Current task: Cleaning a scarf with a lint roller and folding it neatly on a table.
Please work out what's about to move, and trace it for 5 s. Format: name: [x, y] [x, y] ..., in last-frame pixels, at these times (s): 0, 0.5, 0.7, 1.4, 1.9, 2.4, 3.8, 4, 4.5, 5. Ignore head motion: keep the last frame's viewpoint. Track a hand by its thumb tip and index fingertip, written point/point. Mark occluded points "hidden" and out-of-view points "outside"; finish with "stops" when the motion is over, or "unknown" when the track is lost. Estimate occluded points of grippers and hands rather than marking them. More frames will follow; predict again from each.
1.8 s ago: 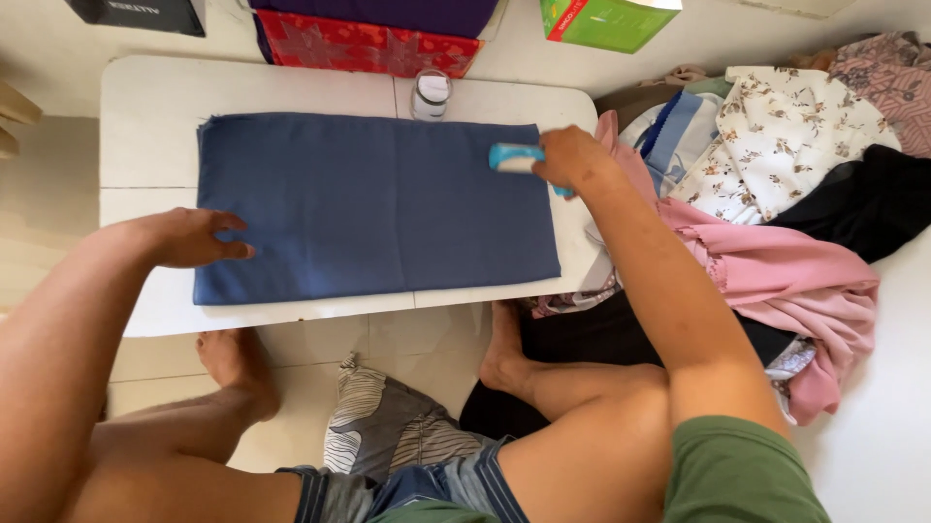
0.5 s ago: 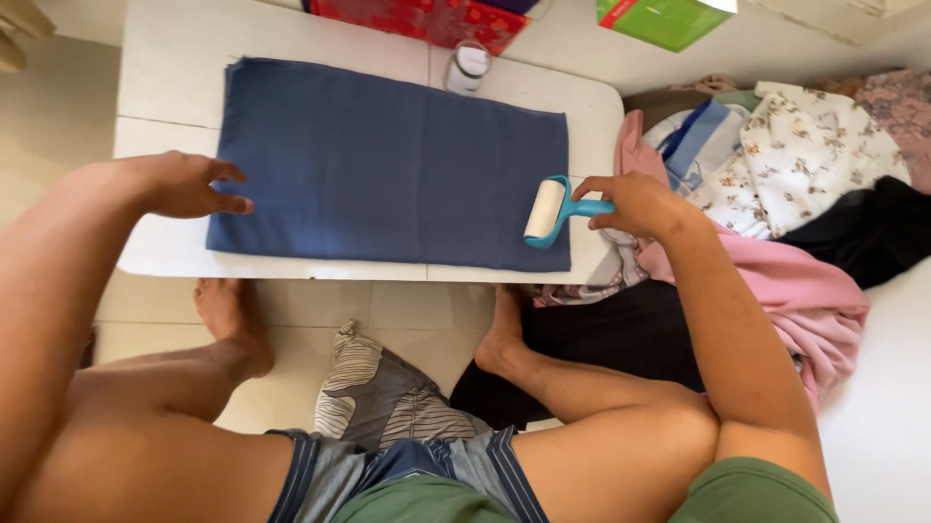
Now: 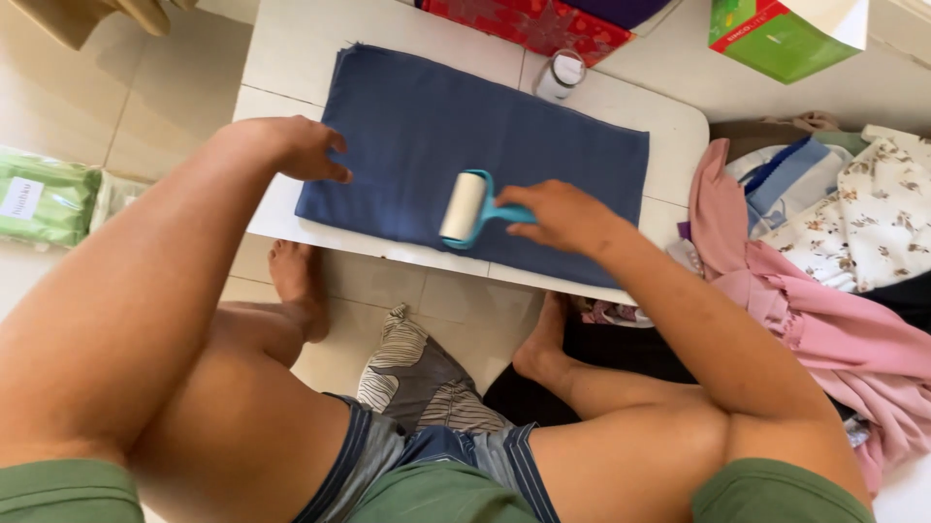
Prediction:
blue lint roller with white roll: [479, 211] [331, 190] [403, 203] [662, 246] [564, 195] [348, 158] [636, 185] [585, 151] [380, 96] [419, 100]
left hand: [346, 180]/[337, 154] [361, 160]/[359, 131] [361, 163]/[359, 136] [359, 171]/[353, 141] [356, 170]/[349, 144] [355, 176]/[344, 141] [355, 189]/[348, 162] [347, 189]/[340, 162] stops
right hand: [514, 233]/[502, 209] [387, 214]/[351, 181] [444, 234]/[420, 206] [702, 268]/[685, 247] [601, 208]/[588, 186] [391, 171]/[368, 146] [669, 188]/[652, 171] [630, 163]/[611, 141] [421, 109]/[398, 87] [454, 109]/[433, 89]

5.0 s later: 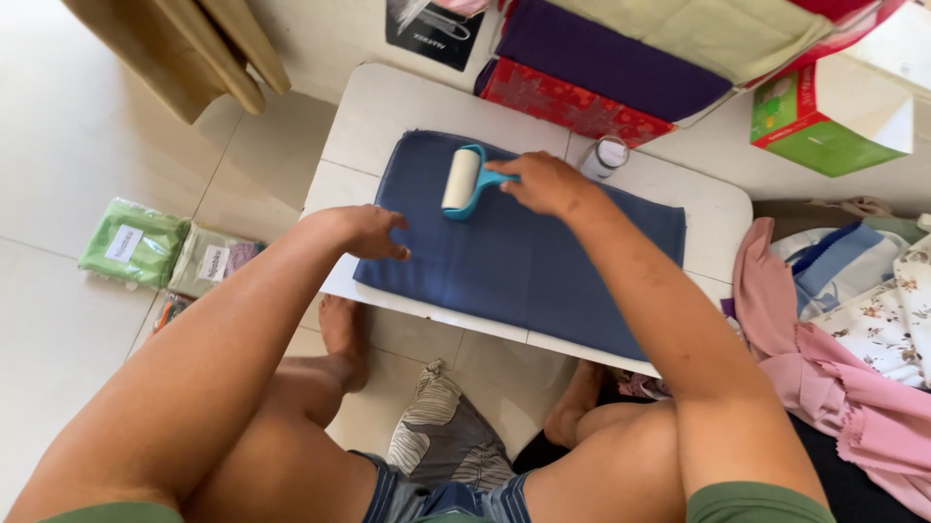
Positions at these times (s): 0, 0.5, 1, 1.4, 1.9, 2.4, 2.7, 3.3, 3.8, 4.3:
blue lint roller with white roll: [474, 179] [468, 179] [687, 260] [680, 302] [683, 285] [684, 257] [681, 265] [678, 326] [695, 362] [647, 358]
left hand: [404, 256]/[400, 231] [401, 274]/[396, 250] [402, 271]/[393, 245] [405, 263]/[400, 238] [415, 265]/[409, 239] [417, 262]/[412, 236] [418, 261]/[411, 237] [422, 258]/[414, 229] [417, 247]/[412, 215] [412, 246]/[407, 212]
right hand: [505, 188]/[487, 170] [507, 203]/[486, 172] [722, 281]/[707, 255] [715, 301]/[722, 314] [707, 287]/[712, 290] [699, 274]/[712, 265] [702, 272]/[712, 281] [698, 332]/[706, 321] [726, 397]/[722, 368] [690, 386]/[668, 355]

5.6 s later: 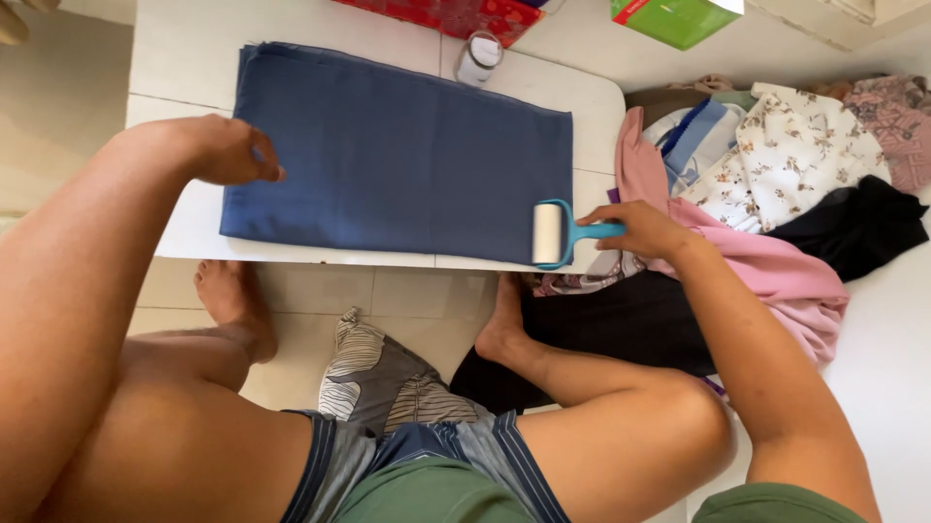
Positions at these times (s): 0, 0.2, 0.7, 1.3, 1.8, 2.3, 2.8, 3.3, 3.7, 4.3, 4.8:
blue lint roller with white roll: [561, 232] [592, 232] [462, 176] [275, 145] [552, 163] [528, 139] [327, 89] [302, 85] [500, 128] [592, 166] [583, 124]
left hand: [277, 179]/[267, 166] [251, 228]/[254, 229] [245, 249]/[229, 242] [241, 230]/[249, 222] [258, 244]/[242, 220] [267, 220]/[246, 199] [273, 236]/[245, 215] [273, 236]/[251, 212] [269, 236]/[242, 212] [266, 220]/[244, 202] [311, 196]/[293, 175]
right hand: [601, 249]/[578, 226] [628, 245]/[607, 222] [495, 189]/[479, 170] [327, 161]/[297, 137] [586, 173]/[569, 152] [558, 148]/[544, 122] [364, 96]/[336, 72] [348, 97]/[320, 70] [537, 143]/[521, 117] [611, 165]/[614, 162] [599, 136]/[612, 125]

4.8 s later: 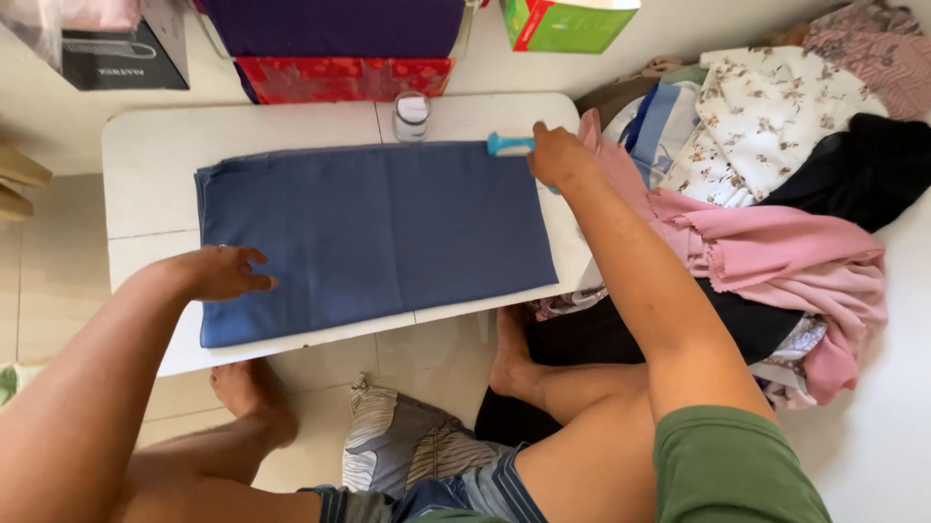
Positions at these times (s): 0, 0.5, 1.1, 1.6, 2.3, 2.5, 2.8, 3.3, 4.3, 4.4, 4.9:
blue lint roller with white roll: [516, 148] [504, 205] [489, 276] [466, 167] [439, 291] [423, 213] [418, 175] [432, 299] [364, 145] [361, 149] [376, 304]
left hand: [270, 284]/[257, 268] [263, 285]/[253, 266] [285, 279]/[279, 254] [281, 286]/[277, 262] [276, 301]/[272, 278] [266, 296]/[263, 273] [250, 295]/[251, 274] [256, 337]/[245, 318] [251, 326]/[235, 313] [248, 326]/[233, 310] [247, 320]/[222, 315]
right hand: [534, 155]/[545, 141] [521, 195]/[539, 204] [503, 285]/[515, 266] [475, 192]/[486, 180] [446, 321]/[458, 300] [429, 240]/[441, 226] [422, 203]/[436, 190] [434, 335]/[450, 309] [374, 163]/[386, 150] [370, 168]/[383, 155] [379, 333]/[395, 310]

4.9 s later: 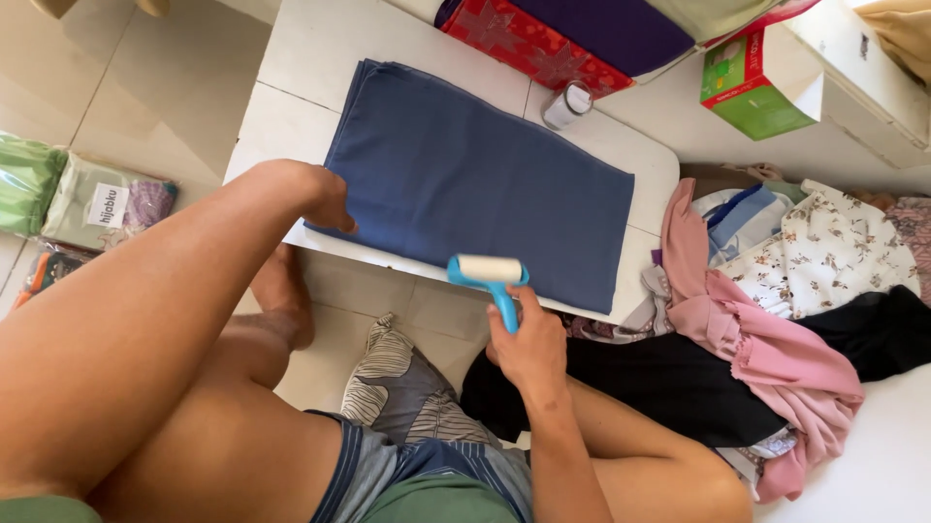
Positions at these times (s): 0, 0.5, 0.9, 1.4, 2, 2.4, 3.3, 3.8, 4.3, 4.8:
blue lint roller with white roll: [492, 280] [470, 121] [448, 154] [420, 254] [425, 75] [411, 218] [395, 223] [384, 121] [376, 75] [368, 232]
left hand: [351, 232]/[320, 211] [350, 242]/[325, 214] [351, 244]/[324, 215] [358, 244]/[332, 215] [350, 242]/[325, 217] [376, 179]/[370, 149] [335, 112]/[369, 71] [335, 80]/[370, 59] [311, 59]/[360, 41] [349, 78]/[375, 78]
right hand: [487, 309]/[501, 292] [467, 144]/[482, 136] [449, 187]/[467, 176] [425, 288]/[441, 269] [425, 104]/[446, 94] [415, 254]/[433, 233] [402, 271]/[414, 246] [385, 165]/[406, 152] [379, 118]/[402, 107] [372, 278]/[393, 250]

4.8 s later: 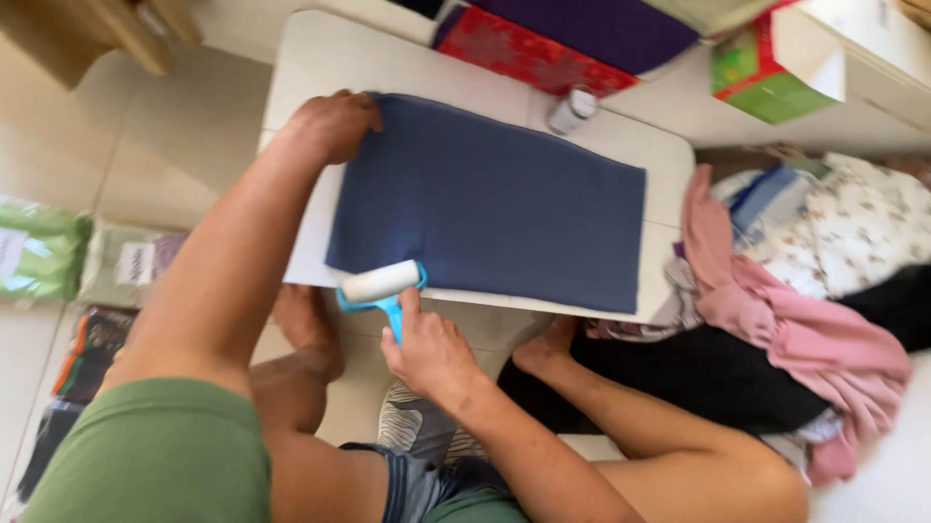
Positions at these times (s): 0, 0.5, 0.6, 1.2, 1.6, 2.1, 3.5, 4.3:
blue lint roller with white roll: [386, 293] outside outside [871, 114] [871, 114] [871, 114] [871, 114] hidden
dark blue scarf: [489, 206] [489, 206] [489, 206] [508, 239] [500, 233] [570, 171] [492, 242] [510, 222]
left hand: [350, 136]/[375, 131] [391, 155]/[412, 111] [392, 158]/[411, 112] [395, 148]/[402, 116] [394, 147]/[388, 134] [380, 94]/[385, 72] [372, 138]/[364, 128] [372, 267]/[377, 254]
right hand: [393, 333]/[411, 302] [910, 172]/outside [927, 147]/outside [653, 165]/[669, 151] [624, 220]/[623, 192] [736, 186]/[743, 174] [638, 208]/[635, 204] [624, 315]/[619, 304]

